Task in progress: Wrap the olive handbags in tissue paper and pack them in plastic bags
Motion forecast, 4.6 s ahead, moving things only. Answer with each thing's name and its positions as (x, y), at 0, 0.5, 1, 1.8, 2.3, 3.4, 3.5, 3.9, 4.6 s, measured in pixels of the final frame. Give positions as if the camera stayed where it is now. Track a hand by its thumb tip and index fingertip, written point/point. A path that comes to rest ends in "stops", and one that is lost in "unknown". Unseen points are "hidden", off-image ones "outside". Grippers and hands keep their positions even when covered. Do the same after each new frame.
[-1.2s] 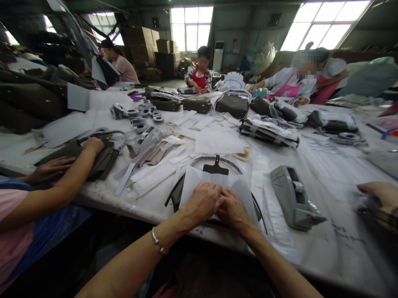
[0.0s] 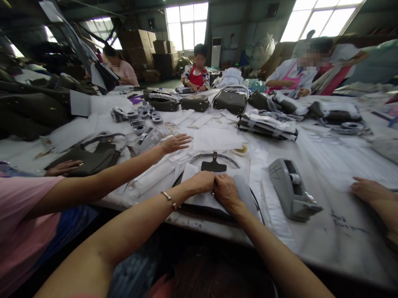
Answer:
white tissue sheet: (215, 187) (214, 191) (214, 193) stops
left hand: (211, 181)/(213, 183) (211, 179)/(209, 177) (210, 175)/(207, 178) (209, 175)/(206, 177) (201, 174)/(202, 172) (213, 205)/(216, 201) (214, 213)/(217, 203) (217, 217)/(217, 199) (213, 217)/(217, 200)
right hand: (214, 181)/(212, 182) (215, 179)/(215, 181) (214, 175)/(219, 182) (216, 172)/(224, 163) (223, 167)/(217, 174) (212, 181)/(217, 186) (212, 180)/(217, 185) (212, 180)/(217, 185) (211, 186)/(209, 189)

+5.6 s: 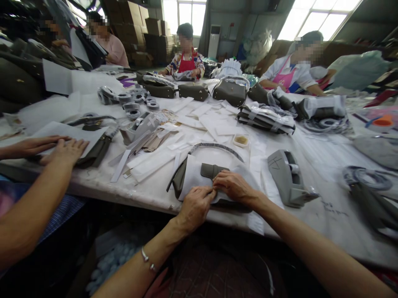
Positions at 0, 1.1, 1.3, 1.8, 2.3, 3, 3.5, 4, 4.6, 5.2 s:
small translucent wrapping piece: hidden hidden hidden hidden hidden hidden hidden hidden (254, 153) (231, 158)
left hand: (210, 200)/(219, 192) (194, 190)/(200, 192) (210, 200)/(216, 190) (215, 194)/(220, 186) (218, 202)/(222, 187) (218, 195)/(222, 185) stops
right hand: (216, 186)/(215, 190) (213, 185)/(212, 188) (215, 183)/(211, 186) (223, 177)/(219, 166) (229, 170)/(232, 170) (253, 155)/(250, 156) (253, 145)/(251, 143) (243, 153)/(244, 151) (249, 147)/(249, 146) (233, 164)/(236, 168)

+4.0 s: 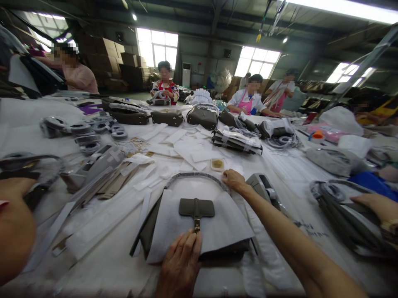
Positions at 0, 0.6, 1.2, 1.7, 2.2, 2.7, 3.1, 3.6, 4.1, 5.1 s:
small translucent wrapping piece: hidden (232, 182) (209, 196) (195, 210) (195, 210) (196, 210) hidden hidden hidden hidden
flat white foam strip: hidden hidden hidden hidden (163, 150) (175, 155) (186, 210) (189, 222) (187, 219) (196, 230)
left hand: (199, 256)/(203, 236) (199, 256)/(204, 236) (197, 258)/(204, 236) (201, 270)/(205, 244) (185, 161)/(187, 161) (188, 156)/(188, 157) (190, 224)/(194, 214) (191, 241)/(197, 231) (201, 270)/(212, 254) (194, 276)/(205, 263)
right hand: (223, 180)/(224, 177) (226, 177)/(227, 174) (212, 204)/(216, 208) (197, 225)/(201, 229) (198, 225)/(201, 230) (199, 225)/(201, 229) (212, 204)/(212, 209) (260, 199)/(255, 194) (209, 239)/(200, 218) (225, 242)/(209, 231)

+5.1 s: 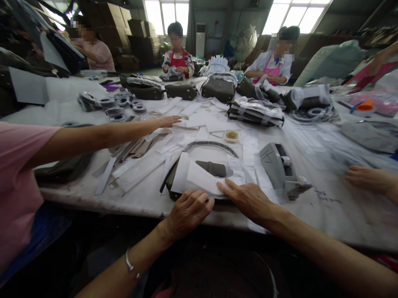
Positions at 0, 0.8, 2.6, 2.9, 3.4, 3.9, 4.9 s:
white foam roll: hidden hidden (115, 282) (180, 221) (205, 199) (200, 196) (205, 197)
left hand: (206, 206)/(215, 200) (209, 197)/(214, 188) outside/(127, 288) (183, 225)/(193, 212) (213, 203)/(215, 201) (210, 192)/(213, 181) (215, 199)/(220, 186)
right hand: (232, 191)/(219, 183) (219, 185)/(212, 186) (219, 201)/(211, 184) (222, 193)/(210, 180) (224, 191)/(210, 180) (223, 198)/(216, 185) (230, 197)/(222, 185)

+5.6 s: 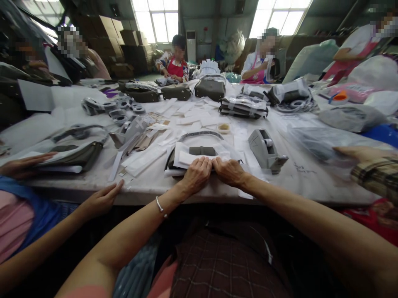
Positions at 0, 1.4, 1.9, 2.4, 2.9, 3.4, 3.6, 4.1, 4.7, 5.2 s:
olive handbag: (203, 157) (196, 140) (198, 144) (197, 156) (198, 159) (196, 158) (197, 159) (194, 160) (198, 160) (199, 158)
white tissue sheet: (204, 158) (194, 135) (198, 139) (198, 157) (199, 160) (197, 159) (198, 160) (195, 161) (199, 161) (199, 160)
flat white foam strip: (200, 161) (192, 135) (196, 141) (194, 160) (199, 165) stops
white foam roll: (200, 173) (201, 142) (204, 147) (190, 170) (191, 174) (189, 174) (191, 173) hidden hidden hidden
long translucent wrapping strip: hidden (203, 171) (210, 178) (217, 187) (218, 151) (215, 149) (218, 149) (215, 153) (221, 152) (218, 155)
left hand: (209, 170)/(212, 162) (185, 154)/(184, 142) (188, 157)/(189, 143) (198, 171)/(203, 162) (201, 175)/(207, 169) stops
right hand: (218, 165)/(216, 165) (216, 149)/(213, 143) (203, 182)/(201, 177) (220, 197)/(218, 199) (217, 141)/(215, 141) (212, 144)/(211, 147) (215, 146)/(213, 146) (220, 165)/(214, 169) (221, 152)/(221, 148) (199, 151)/(202, 151)

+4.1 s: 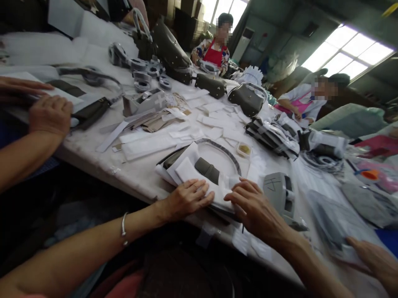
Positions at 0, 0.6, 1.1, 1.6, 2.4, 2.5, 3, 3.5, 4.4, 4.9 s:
olive handbag: (203, 177) (209, 179) (210, 178) (210, 177) (211, 177) (211, 178) (211, 179) (209, 178) (210, 181) (215, 182)
white tissue sheet: (204, 179) (209, 181) (210, 180) (210, 179) (211, 179) (211, 180) (211, 181) (209, 180) (210, 183) (215, 184)
long translucent wrapping strip: (234, 185) (241, 186) (230, 182) (238, 180) (230, 203) (228, 205) (226, 201) (221, 208) (220, 223) (227, 219)
left hand: (205, 201)/(214, 196) (205, 200)/(215, 196) (204, 199)/(215, 195) (204, 199)/(217, 195) (206, 202)/(216, 197) (207, 203)/(215, 197) (210, 206)/(227, 203) (209, 208)/(224, 204) (211, 210)/(223, 204) (212, 212)/(221, 205)
right hand: (235, 203)/(226, 204) (242, 187)/(241, 180) (212, 167)/(215, 167) (242, 178)/(238, 173) (236, 212)/(227, 205) (232, 216)/(224, 206) (227, 217)/(221, 207) (215, 247)/(209, 233) (215, 270)/(205, 279) (233, 206)/(227, 201)

